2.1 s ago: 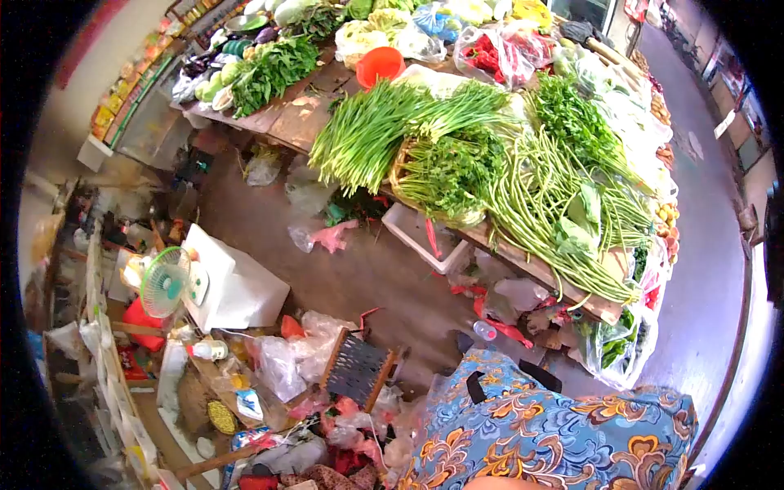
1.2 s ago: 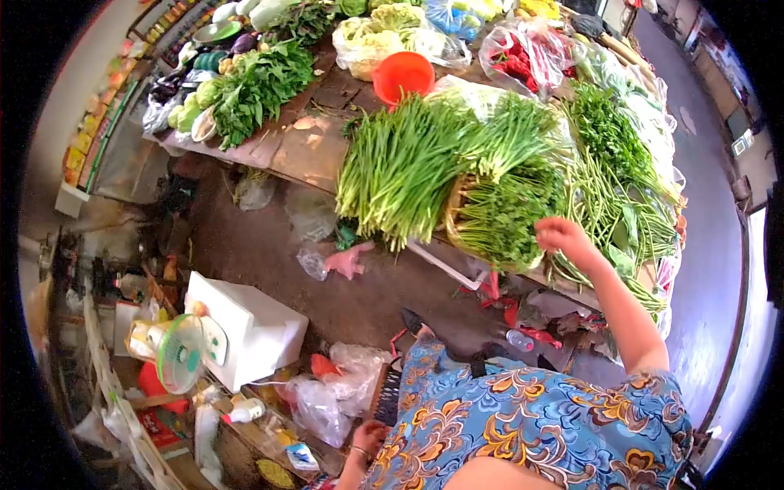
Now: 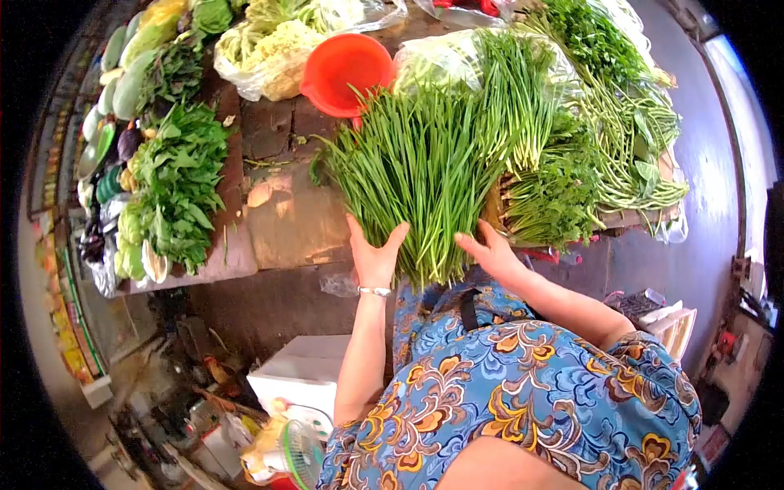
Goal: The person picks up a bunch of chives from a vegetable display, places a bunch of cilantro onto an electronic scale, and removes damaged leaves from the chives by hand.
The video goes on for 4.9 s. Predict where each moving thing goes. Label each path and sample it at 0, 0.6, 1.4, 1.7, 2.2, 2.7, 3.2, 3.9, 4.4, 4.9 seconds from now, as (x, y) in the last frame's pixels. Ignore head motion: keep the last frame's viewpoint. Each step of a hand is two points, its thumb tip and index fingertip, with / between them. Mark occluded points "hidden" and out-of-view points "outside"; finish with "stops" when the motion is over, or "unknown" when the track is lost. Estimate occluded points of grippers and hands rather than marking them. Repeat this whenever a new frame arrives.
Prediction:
large bunch of chives: (414, 181) (408, 183) (362, 189) (315, 183) (313, 182) stops
small bunch of chives: (514, 98) (514, 98) (514, 98) (514, 98) (514, 98) (514, 98) (514, 98) (516, 81) (510, 80) (465, 121)
left hand: (403, 226)/(347, 215) (384, 230)/(384, 210) (320, 212)/(336, 203) (266, 194)/(290, 168) (267, 187)/(277, 131) (300, 238)/(287, 191) (301, 239)/(285, 187) (443, 197)/(440, 153) (507, 100)/(512, 113) (468, 148)/(487, 158)
right hand: (457, 240)/(478, 218) (408, 225)/(419, 215) (342, 227)/(335, 221) (276, 210)/(263, 212) (281, 230)/(275, 240) (335, 240)/(331, 240) (484, 138)/(541, 110) (506, 145)/(545, 111) (491, 151)/(514, 112) (461, 209)/(493, 157)

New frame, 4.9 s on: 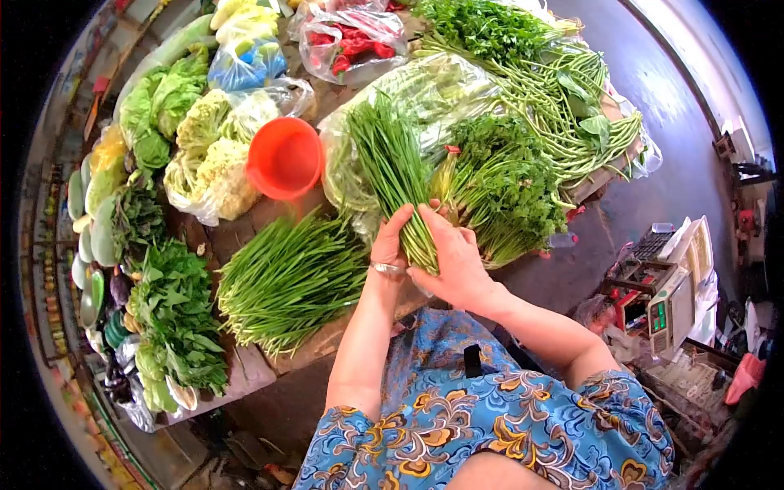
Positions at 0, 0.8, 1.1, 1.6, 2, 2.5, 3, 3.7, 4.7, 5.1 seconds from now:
small bunch of chives: (396, 178) (381, 248) (389, 256) (400, 263) (398, 267) (402, 262) (476, 263) (620, 325) (674, 262) (685, 241)
damaged chive leaf scraps: hidden hidden hidden hidden hidden (469, 265) (515, 309) hidden hidden hidden
left hand: (407, 204)/(430, 202) (414, 303)/(418, 280) (413, 307)/(416, 288) (423, 321)/(421, 297) (418, 322)/(417, 300) (420, 332)/(416, 309) (443, 348)/(441, 324) (565, 351)/(579, 330) (649, 285)/(645, 279) (664, 267)/(659, 262)
right hand: (422, 263)/(429, 204) (430, 323)/(425, 287) (430, 327)/(427, 294) (423, 268)/(424, 258) (444, 263)/(442, 265) (474, 264)/(469, 256) (521, 318)/(518, 312) (589, 363)/(588, 352) (643, 318)/(639, 313) (662, 286)/(656, 282)

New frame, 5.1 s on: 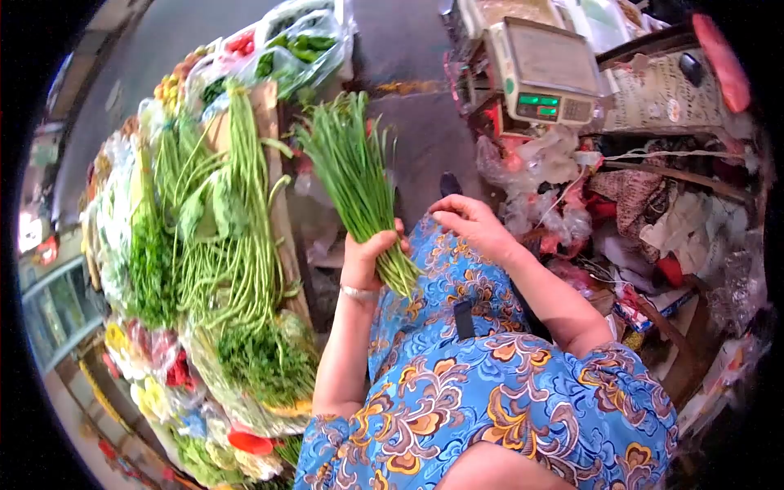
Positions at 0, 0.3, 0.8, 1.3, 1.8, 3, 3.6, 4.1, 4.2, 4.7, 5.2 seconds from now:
small bunch of chives: (355, 184) (453, 75) (601, 28) (579, 49) (433, 85) (409, 163) (407, 183) (384, 166) (387, 172) (399, 157) (400, 161)
left hand: (393, 234)/(392, 214) (481, 164)/(464, 130) (571, 64)/(558, 21) (549, 67)/(531, 34) (460, 130)/(413, 105) (442, 194)/(407, 177) (443, 209)/(433, 201) (418, 200)/(410, 190) stops
right hand: (438, 217)/(431, 211) (471, 142)/(454, 118) (569, 58)/(569, 36) (545, 57)/(543, 40) (440, 114)/(426, 113) (413, 172)/(402, 176) (442, 173)/(419, 164) (431, 138)/(424, 138) (429, 135)/(423, 134) (426, 142)/(425, 132) (432, 147)/(433, 144)

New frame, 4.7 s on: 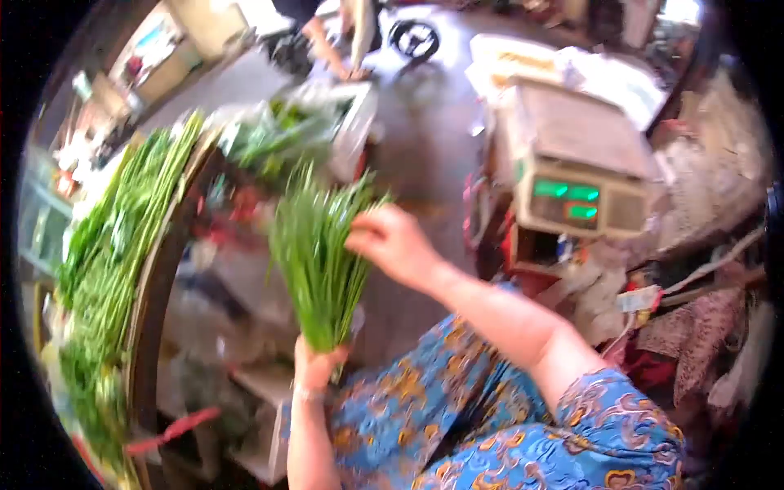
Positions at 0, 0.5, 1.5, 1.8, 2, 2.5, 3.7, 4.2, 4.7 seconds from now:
small bunch of chives: (321, 263) (325, 271) (315, 278) (310, 277) (310, 279) (308, 279) (295, 289) (312, 288) (299, 295)
damaged chive leaf scraps: hidden hidden hidden hidden hidden hidden (376, 219) (368, 244) (364, 257)
left hand: (347, 344)/(342, 324) (344, 348)/(340, 329) (341, 349)/(334, 325) (334, 346)/(326, 328) (333, 346)/(325, 330) (329, 342)/(322, 327) (323, 343)/(323, 332) (333, 351)/(335, 334) (319, 345)/(328, 327)
right hand: (355, 240)/(360, 225) (363, 251)/(368, 247) (353, 262)/(349, 258) (362, 280)/(358, 276) (365, 281)/(361, 276) (371, 285)/(370, 283) (370, 223)/(368, 222) (352, 254)/(352, 247) (354, 263)/(357, 261)

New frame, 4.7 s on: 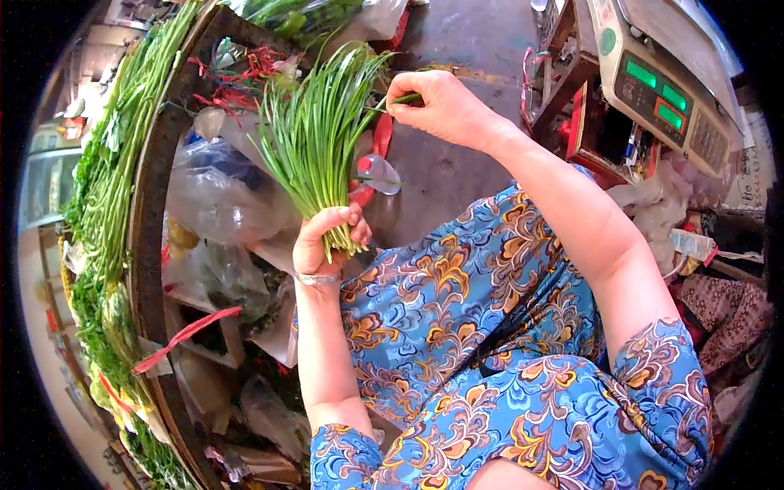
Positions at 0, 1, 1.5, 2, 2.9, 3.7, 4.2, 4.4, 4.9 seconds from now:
small bunch of chives: (318, 149) (339, 146) (335, 149) (328, 151) (339, 151) (308, 140) (305, 142) (309, 140) (331, 136)
damaged chive leaf scraps: (407, 99) (420, 89) (415, 96) (413, 89) (406, 106) (382, 163) (405, 123) (415, 106) (385, 144)
left hand: (340, 212)/(355, 189) (371, 209)/(367, 194) (368, 209)/(365, 195) (363, 208)/(357, 193) (363, 216)/(363, 207) (329, 214)/(351, 181) (343, 218)/(350, 190) (350, 219)/(350, 192) (372, 213)/(365, 192)
right hand: (392, 107)/(397, 105) (391, 101)/(395, 101) (399, 80)/(394, 81) (393, 102)/(387, 101) (396, 111)/(401, 106) (373, 178)/(361, 175) (382, 136)/(378, 135) (401, 93)/(400, 106) (364, 162)/(362, 152)

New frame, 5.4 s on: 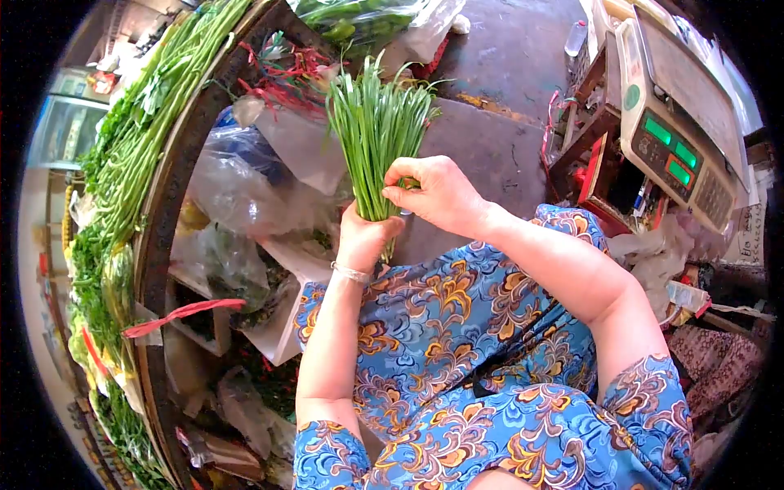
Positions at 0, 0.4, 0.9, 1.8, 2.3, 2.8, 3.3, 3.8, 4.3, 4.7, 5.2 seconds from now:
small bunch of chives: (379, 145) (372, 147) (373, 147) (391, 144) (388, 143) (396, 148) (388, 148) (407, 156) (418, 165) (378, 146) (307, 153)
damaged chive leaf scraps: (409, 184) (415, 186) (438, 124) (430, 149) (442, 147) (459, 128) (474, 111) (471, 112) (459, 122) (487, 80) (452, 17)
left hand: (401, 221)/(392, 202) (395, 221)/(388, 201) (394, 223)/(385, 201) (386, 218)/(372, 196) (375, 213)/(358, 196) (371, 216)/(358, 194) (371, 216)/(357, 196) (372, 219)/(360, 195) (377, 220)/(369, 197) (362, 221)/(353, 198) (344, 218)/(336, 205)
right hand: (388, 196)/(393, 185) (391, 201)/(394, 205) (430, 134)/(416, 139) (416, 160)/(413, 162) (427, 159)/(428, 166) (444, 128)/(432, 112) (454, 111)/(453, 110) (448, 109)/(442, 99) (437, 125)/(439, 120) (479, 83)/(469, 85) outside/(442, 16)

